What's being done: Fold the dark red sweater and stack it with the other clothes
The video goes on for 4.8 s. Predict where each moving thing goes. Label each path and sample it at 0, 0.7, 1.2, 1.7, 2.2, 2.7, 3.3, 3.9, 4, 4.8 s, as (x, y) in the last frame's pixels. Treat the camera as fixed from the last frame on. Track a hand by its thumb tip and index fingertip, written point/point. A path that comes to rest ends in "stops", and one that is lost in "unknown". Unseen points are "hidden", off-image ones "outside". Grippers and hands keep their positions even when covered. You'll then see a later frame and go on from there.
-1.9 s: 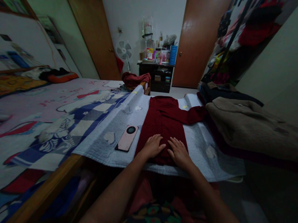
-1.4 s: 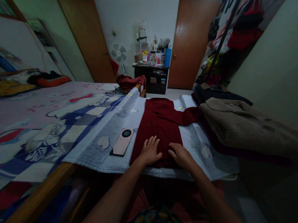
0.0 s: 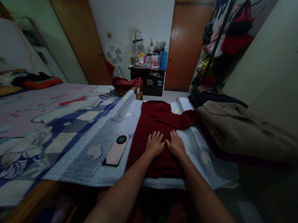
left hand: (164, 143)/(163, 134) (164, 143)/(163, 134) (164, 156)/(164, 145) (163, 164)/(163, 150) (163, 166)/(164, 165) (163, 168)/(164, 165) (167, 173)/(164, 164) stops
right hand: (166, 140)/(171, 132) (168, 154)/(168, 144) (169, 156)/(168, 147) (174, 161)/(170, 153) (168, 162)/(168, 152) (170, 163)/(169, 153) (171, 166)/(171, 154) (179, 170)/(178, 154) (181, 170)/(179, 155) (184, 169)/(179, 153)

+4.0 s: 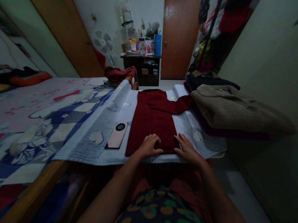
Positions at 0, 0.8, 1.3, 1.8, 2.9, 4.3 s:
left hand: (162, 152)/(160, 144) (161, 151)/(160, 144) (148, 153)/(147, 145) (144, 150)/(147, 147) (127, 154)/(132, 151) (131, 145)/(131, 144)
right hand: (175, 148)/(174, 136) (178, 146)/(174, 134) (160, 143)/(157, 141) (152, 146)/(149, 145) (149, 149)/(146, 147) (147, 152)/(146, 151)

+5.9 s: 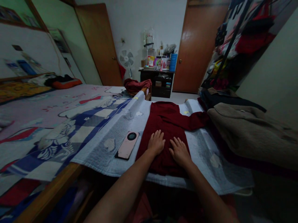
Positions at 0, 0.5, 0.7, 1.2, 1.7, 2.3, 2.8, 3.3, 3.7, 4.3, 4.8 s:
dark red sweater: (165, 133) (165, 133) (165, 133) (165, 133) (165, 133) (165, 128) (165, 127) stops
left hand: (164, 140)/(163, 133) (165, 140)/(163, 133) (164, 140)/(163, 133) (159, 134)/(160, 129) (154, 117)/(156, 113) (155, 115)/(155, 112) (155, 114)/(155, 113) (161, 110)/(157, 107) (161, 110)/(158, 108) (164, 117)/(162, 113) (164, 116)/(162, 113)
right hand: (170, 148)/(170, 139) (172, 135)/(170, 133) (170, 129)/(166, 126) (163, 128)/(160, 125) (163, 128)/(160, 125) (163, 129)/(160, 125) (171, 121)/(170, 118) (171, 123)/(170, 119) (173, 121)/(173, 118) (195, 112)/(196, 111) (189, 113)/(188, 114)

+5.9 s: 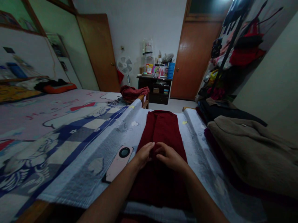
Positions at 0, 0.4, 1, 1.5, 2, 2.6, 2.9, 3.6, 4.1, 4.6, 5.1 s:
left hand: (156, 144)/(157, 144) (156, 159)/(155, 144) (144, 162)/(145, 151) (142, 169)/(143, 155) (142, 166)/(144, 155) (154, 140)/(156, 135) (160, 127)/(158, 123) (159, 119)/(156, 116) (159, 120)/(157, 116) (161, 127)/(158, 123) (163, 135)/(162, 129)
right hand: (159, 156)/(154, 145) (178, 150)/(174, 146) (177, 151)/(174, 147) (171, 145)/(168, 140) (165, 141)/(166, 135) (159, 139)/(160, 133) (161, 140)/(162, 133) (161, 141)/(162, 133) (161, 141)/(161, 133) (165, 138)/(164, 137) (169, 138)/(167, 138)

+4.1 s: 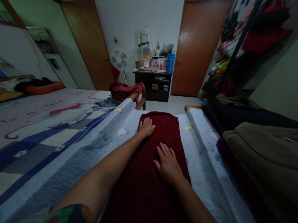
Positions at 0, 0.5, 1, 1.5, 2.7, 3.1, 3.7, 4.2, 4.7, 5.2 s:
left hand: (154, 126)/(152, 121) (157, 136)/(153, 130) (158, 149)/(158, 140) (157, 148)/(158, 138) (159, 149)/(156, 138) (158, 148)/(156, 138) (157, 147)/(152, 136) stops
right hand: (154, 161)/(156, 147) (160, 157)/(159, 154) (167, 156)/(164, 154) (165, 156)/(166, 148) (172, 151)/(169, 151) (169, 151)/(167, 148) (172, 149)/(168, 147) (169, 147)/(166, 144) (171, 146)/(166, 143) (168, 144)/(166, 141)

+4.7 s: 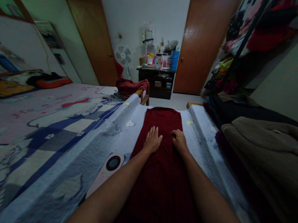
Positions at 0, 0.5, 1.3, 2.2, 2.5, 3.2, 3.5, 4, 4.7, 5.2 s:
dark red sweater: (162, 149) (162, 149) (162, 149) (162, 149) (162, 149) (161, 157) (162, 159) (164, 156) (162, 154) (160, 160)
left hand: (161, 136)/(157, 128) (161, 137)/(157, 128) (161, 136)/(157, 129) (149, 141)/(149, 134) (142, 157)/(143, 145) (144, 156)/(151, 147) (162, 155)/(165, 144) (148, 145)/(153, 138) (152, 129)/(155, 130) (142, 160)/(146, 156)
right hand: (175, 137)/(170, 134) (172, 135)/(170, 133) (174, 133)/(170, 130) (172, 133)/(171, 128) (163, 141)/(163, 134) (144, 201)/(148, 162) (157, 174)/(168, 150) (191, 134)/(191, 126) (175, 140)/(170, 125) (152, 173)/(147, 151)

